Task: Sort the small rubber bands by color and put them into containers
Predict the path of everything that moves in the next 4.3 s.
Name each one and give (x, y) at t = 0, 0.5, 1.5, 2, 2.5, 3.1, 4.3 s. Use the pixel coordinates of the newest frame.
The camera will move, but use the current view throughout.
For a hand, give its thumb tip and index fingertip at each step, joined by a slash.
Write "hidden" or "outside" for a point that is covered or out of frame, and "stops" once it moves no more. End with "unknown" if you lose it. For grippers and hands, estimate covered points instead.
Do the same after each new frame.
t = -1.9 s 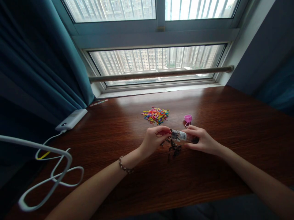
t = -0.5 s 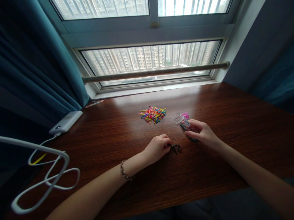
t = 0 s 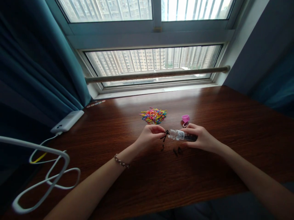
clear plastic jar: (182, 136) (181, 139) (181, 137) (171, 134) (147, 126) (143, 134) (149, 137)
small bunch of black rubber bands: (177, 151) (177, 151) (177, 151) (177, 151) (177, 151) (170, 146) (164, 145)
left hand: (167, 135)/(166, 133) (168, 136)/(169, 137) (166, 135)/(168, 130) (176, 145)/(174, 132) (151, 132)/(146, 123) (144, 139)/(143, 130) (147, 142)/(148, 132)
right hand: (185, 144)/(180, 133) (183, 148)/(177, 137) (183, 146)/(177, 135) (174, 145)/(174, 136) (181, 152)/(180, 153) (175, 156)/(168, 146) (169, 144)/(166, 146)

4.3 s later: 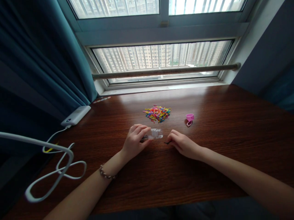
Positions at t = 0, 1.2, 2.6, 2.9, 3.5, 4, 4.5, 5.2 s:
clear plastic jar: (152, 134) (157, 138) (203, 115) stops
small bunch of black rubber bands: (168, 142) (166, 131) hidden hidden hidden hidden hidden hidden
left hand: (151, 139)/(151, 129) (159, 144)/(157, 135) (159, 143)/(160, 132) (157, 141)/(159, 132) (154, 138)/(157, 134) (147, 117)/(149, 113) (146, 117)/(147, 112) (147, 118)/(151, 114)
right hand: (172, 142)/(169, 143) (175, 139)/(171, 131) (201, 122)/(202, 115) (202, 122)/(202, 115) (210, 136)/(211, 138) (170, 117)/(166, 111) (170, 117)/(166, 112) (168, 121)/(163, 122)

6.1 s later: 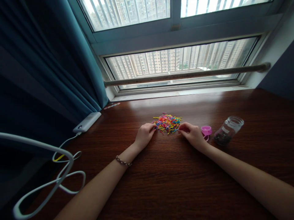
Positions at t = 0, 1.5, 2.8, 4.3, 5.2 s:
blue rubber band: hidden hidden (155, 124) (162, 150) (162, 150)
blue rubber band: hidden hidden hidden (178, 127) (179, 157)
left hand: (155, 129)/(158, 127) (156, 130)/(157, 130) (154, 127)/(154, 130) (158, 133)/(158, 134) (162, 136)/(170, 130)
right hand: (180, 130)/(179, 130) (179, 133)/(176, 132) (167, 150)/(162, 143) (180, 128)/(178, 129) (180, 128)/(176, 122)

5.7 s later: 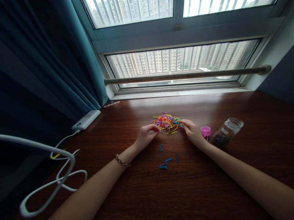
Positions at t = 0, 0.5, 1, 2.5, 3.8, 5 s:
blue rubber band: (160, 130) (169, 143) (162, 159) (162, 159) (162, 159) hidden
blue rubber band: (180, 123) (182, 124) (172, 143) hidden hidden hidden
blue rubber band: hidden hidden hidden hidden (179, 128) (167, 151)
left hand: (160, 132)/(160, 132) (167, 144)/(167, 145) (160, 132)/(160, 134) (155, 131)/(159, 131) (153, 127)/(152, 127) (155, 129)/(155, 129)
right hand: (183, 125)/(178, 122) (182, 124)/(182, 123) (172, 145)/(173, 145) (178, 132)/(173, 127) (179, 129)/(179, 129) (170, 150)/(168, 148)

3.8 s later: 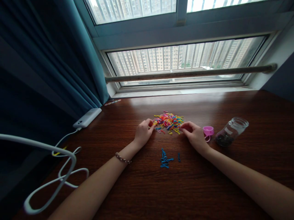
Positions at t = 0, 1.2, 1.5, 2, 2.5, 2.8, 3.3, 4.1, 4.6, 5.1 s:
blue rubber band: (181, 127) (169, 150) (165, 171) stops
blue rubber band: hidden hidden (156, 124) (173, 146) stops
blue rubber band: hidden hidden hidden hidden hidden hidden hidden (179, 127) (165, 155) (170, 160)
left hand: (155, 126)/(153, 126) (156, 128)/(157, 128) (156, 127)/(157, 126) (165, 135)/(165, 134) (155, 126)/(159, 123) (153, 125)/(155, 124) (151, 124)/(152, 125) (149, 125)/(152, 123) (152, 122)/(153, 122) (167, 139)/(170, 134)
right hand: (181, 128)/(181, 128) (172, 149)/(170, 148) (174, 139)/(170, 138) (172, 139)/(170, 129) (172, 138)/(171, 127) (172, 138)/(170, 128) (172, 138)/(169, 128) (181, 128)/(178, 128) (171, 156)/(165, 156) (183, 125)/(178, 122)

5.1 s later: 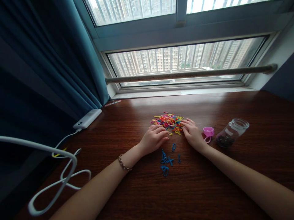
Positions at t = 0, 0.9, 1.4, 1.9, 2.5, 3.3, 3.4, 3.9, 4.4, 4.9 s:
blue rubber band: hidden (162, 129) (173, 141) (178, 153) stops
blue rubber band: hidden (183, 124) (184, 123) (170, 143) (168, 151) stops
left hand: (168, 140)/(171, 135) (160, 131)/(161, 132) (167, 142)/(172, 141) (159, 128)/(162, 122) (160, 128)/(161, 124) (159, 128)/(160, 126) (159, 127)/(160, 126) (152, 122)/(153, 119) (152, 123)/(151, 122) (152, 128)/(152, 129)
right hand: (184, 126)/(178, 123) (184, 124)/(184, 123) (185, 123)/(183, 120) (176, 141)/(169, 142) (182, 132)/(175, 132) stops

